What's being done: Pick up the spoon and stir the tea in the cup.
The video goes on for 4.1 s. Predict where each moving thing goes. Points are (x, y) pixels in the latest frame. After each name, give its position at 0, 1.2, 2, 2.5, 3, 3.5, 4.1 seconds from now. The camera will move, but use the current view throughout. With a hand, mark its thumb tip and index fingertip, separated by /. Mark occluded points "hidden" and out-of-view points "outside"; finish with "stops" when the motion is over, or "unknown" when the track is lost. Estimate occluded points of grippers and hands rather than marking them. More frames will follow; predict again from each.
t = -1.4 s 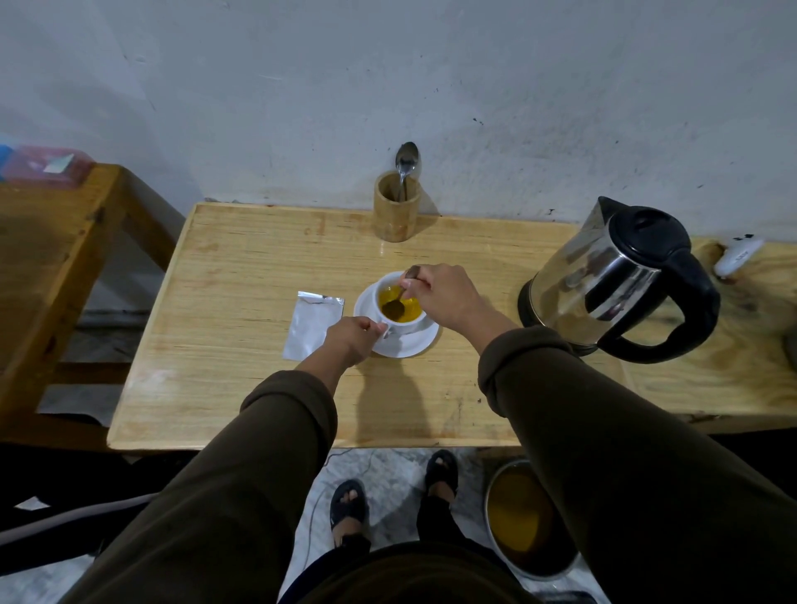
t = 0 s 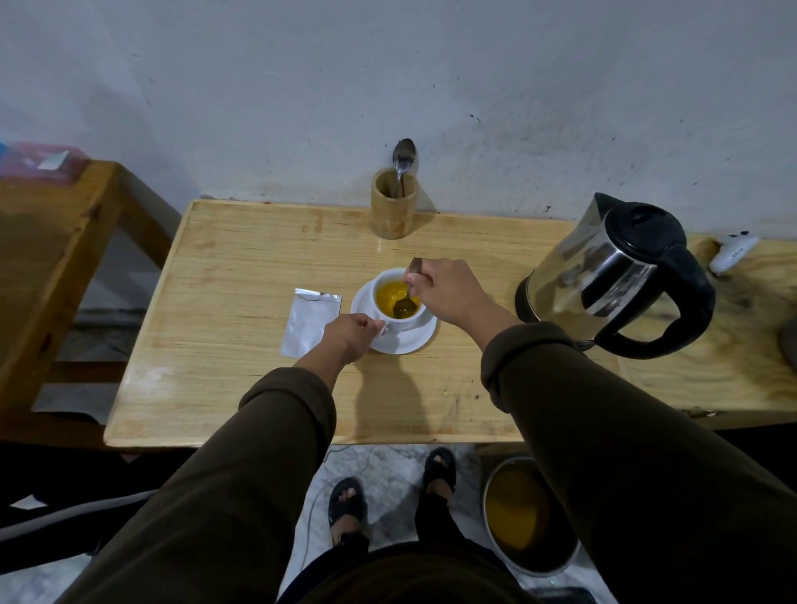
metal teaspoon: (410, 286) (405, 300) (432, 348) (450, 346) (453, 354) (456, 352) (459, 362)
left hand: (384, 318)/(375, 329) (383, 318)/(375, 330) (381, 316)/(372, 330) (380, 319)/(374, 331) (380, 317)/(373, 331) (378, 318)/(372, 331) (362, 334)/(353, 336)
right hand: (411, 273)/(410, 283) (398, 304)/(394, 300) (436, 364)/(441, 355) (449, 373)/(449, 370) (453, 366)/(454, 366) (450, 361)/(459, 368) (457, 346)/(452, 354)

